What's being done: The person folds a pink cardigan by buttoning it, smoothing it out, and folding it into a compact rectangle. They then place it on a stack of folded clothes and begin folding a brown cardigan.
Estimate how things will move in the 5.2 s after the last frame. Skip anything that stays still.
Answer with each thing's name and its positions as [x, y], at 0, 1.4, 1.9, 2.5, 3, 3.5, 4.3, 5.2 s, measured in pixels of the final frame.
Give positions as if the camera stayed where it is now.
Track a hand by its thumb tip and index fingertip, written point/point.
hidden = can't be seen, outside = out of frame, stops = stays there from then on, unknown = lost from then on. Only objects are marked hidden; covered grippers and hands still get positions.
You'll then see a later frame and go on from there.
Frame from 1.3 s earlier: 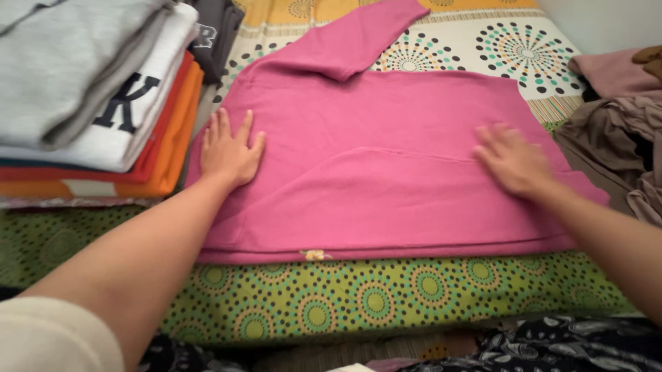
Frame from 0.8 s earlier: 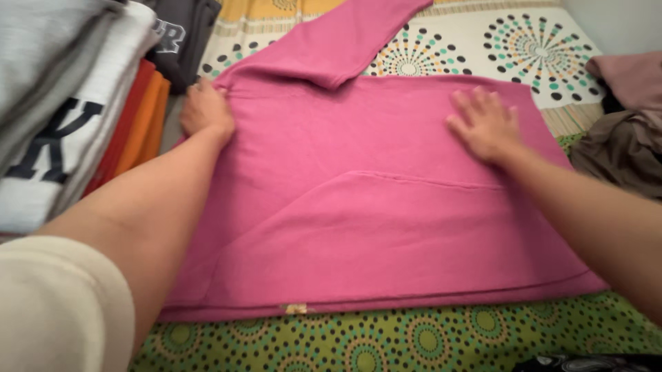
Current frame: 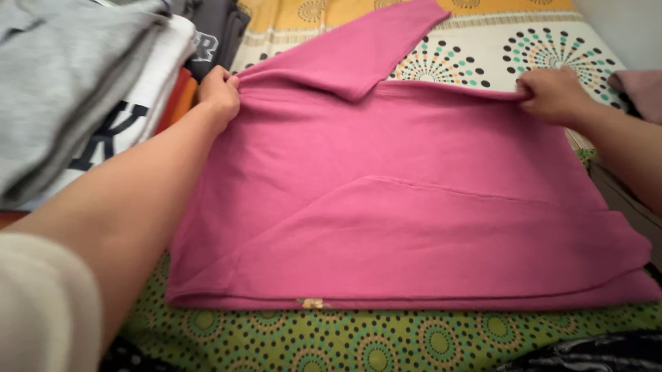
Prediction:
pink cardigan: [393, 191] [396, 218] [368, 233] [409, 217] [400, 222] [401, 226] [400, 222] [393, 219]
left hand: [237, 76]/[231, 81] [226, 197]/[220, 193] [230, 190]/[226, 187] [223, 206]/[222, 204] [214, 218]/[223, 206] [218, 221]/[222, 209] [368, 268]/[369, 238] [320, 176]/[299, 149]
right hand: [527, 106]/[525, 98] [520, 196]/[518, 186] [283, 172]/[249, 154] [499, 171]/[494, 161] [497, 320]/[501, 265] [617, 323]/[575, 296] [581, 232]/[570, 213] [468, 169]/[476, 140]

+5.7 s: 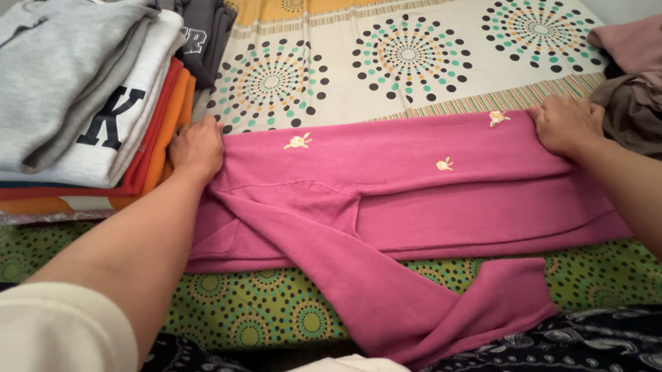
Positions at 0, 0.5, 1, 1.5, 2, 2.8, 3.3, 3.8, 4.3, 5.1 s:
pink cardigan: [393, 191] [378, 192] [394, 198] [389, 200] [382, 219] [377, 220] [381, 217] [390, 195] [390, 196] [395, 195]
left hand: [220, 125]/[212, 131] [367, 156]/[363, 127] [247, 157]/[237, 131] [244, 163]/[241, 135] [333, 260]/[319, 238] [261, 239]/[254, 231] [263, 211]/[259, 213] [283, 144]/[278, 147] [232, 156]/[234, 152] [235, 151]/[227, 147]
right hand: [532, 111]/[544, 113] [422, 134]/[422, 107] [528, 132]/[547, 110] [492, 157]/[489, 143] [422, 301]/[429, 285] [536, 350]/[518, 343] [490, 292]/[479, 287] [544, 109]/[543, 110] [551, 137]/[542, 138] [588, 133]/[587, 138]

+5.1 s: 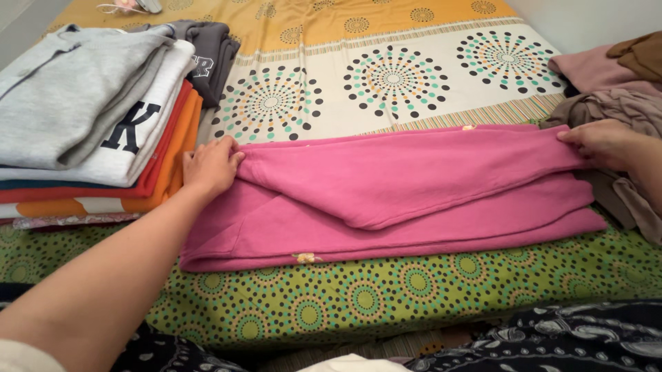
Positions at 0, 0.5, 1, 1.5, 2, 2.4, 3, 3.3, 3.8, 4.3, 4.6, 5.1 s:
pink cardigan: [388, 194] [389, 189] [387, 193] [379, 194] [379, 196] [376, 199] [373, 197] [370, 199] [393, 190] [356, 202] [300, 222] [285, 217]
left hand: [242, 155]/[234, 152] [375, 222]/[379, 205] [345, 177]/[335, 171] [242, 155]/[231, 152] [360, 170]/[336, 145] [312, 174]/[285, 152] [308, 178]/[284, 155] [305, 178]/[284, 155] [398, 186]/[385, 153] [308, 107]/[330, 112] [214, 115]/[264, 127] [218, 190]/[224, 186]
right hand: [556, 135]/[557, 140] [543, 128]/[551, 127] [536, 132]/[554, 118] [490, 146]/[494, 126] [490, 148]/[494, 124] [512, 147]/[540, 134] [512, 149]/[551, 154] [511, 154]/[541, 156] [539, 132]/[522, 141] [380, 116]/[375, 107] [233, 155]/[226, 143] [235, 183]/[231, 174]

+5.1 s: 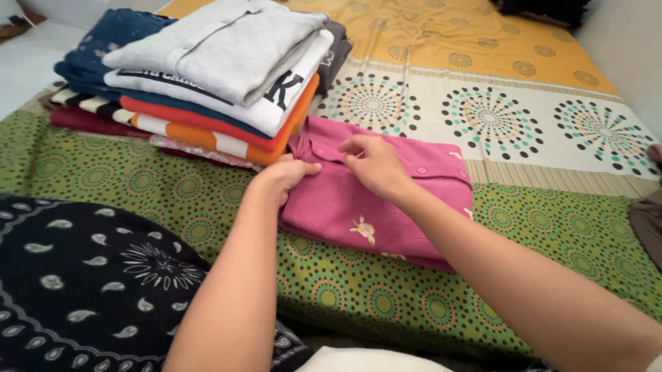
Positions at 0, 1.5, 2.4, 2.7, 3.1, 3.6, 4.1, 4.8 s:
pink cardigan: [372, 202] [379, 193] [382, 196] [436, 139] [483, 39] [457, 168] [451, 184] [453, 183]
left hand: [321, 158]/[322, 157] [359, 139]/[348, 125] [341, 156]/[333, 138] [341, 170]/[331, 148] [340, 178]/[331, 156] [349, 171]/[339, 164] [392, 173]/[382, 185] [398, 172]/[389, 187]
right hand: [346, 156]/[341, 147] [410, 154]/[430, 141] [445, 179]/[438, 179] [487, 98]/[486, 91] [496, 67]/[510, 38] [452, 227]/[430, 197] [519, 199]/[516, 210] [529, 222]/[524, 237]

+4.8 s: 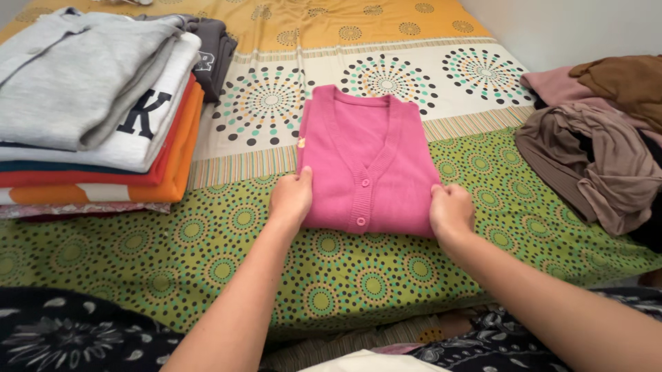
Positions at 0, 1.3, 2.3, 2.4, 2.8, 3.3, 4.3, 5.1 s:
pink cardigan: [364, 165] [366, 167] [344, 150] [318, 119] outside [24, 46] [26, 60] [151, 50]
left hand: [308, 170]/[306, 186] [326, 167]/[296, 165] [292, 119]/[292, 93] [268, 85]/[276, 62] outside outside/[7, 73] [60, 34]/[78, 25] [415, 191]/[402, 161]
right hand: [436, 183]/[437, 197] [409, 169]/[426, 165] [392, 132]/[376, 135] [376, 103]/[358, 106] outside [120, 49]/[125, 68] [65, 86]/[86, 43] [406, 185]/[402, 164]

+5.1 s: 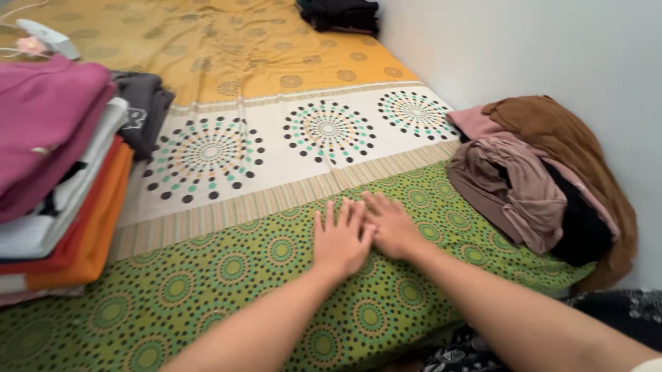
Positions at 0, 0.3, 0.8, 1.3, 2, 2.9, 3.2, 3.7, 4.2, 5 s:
brown cardigan: [559, 139] [559, 139] [559, 139] [556, 129] [574, 130] [637, 109] [396, 284] [369, 251] [342, 202] [320, 231]
crumpled taupe garment: [507, 186] [508, 180] [479, 181] [470, 181] [481, 178] [503, 194] stops
left hand: [374, 232]/[360, 202] [384, 240]/[376, 212] [386, 242]/[378, 215] [385, 242]/[378, 215] [430, 225]/[427, 213] [431, 152]/[449, 170] [361, 161]/[388, 182] [299, 163]/[291, 130] [197, 55]/[201, 42] [273, 218]/[272, 209]
right hand: [366, 224]/[361, 202] [472, 211]/[492, 185] [464, 190]/[467, 191] [571, 181]/[601, 177] [604, 181]/[613, 188] [495, 131]/[495, 136] [384, 228]/[375, 223] [397, 148]/[387, 148] [461, 95]/[449, 95] [427, 201]/[399, 182]

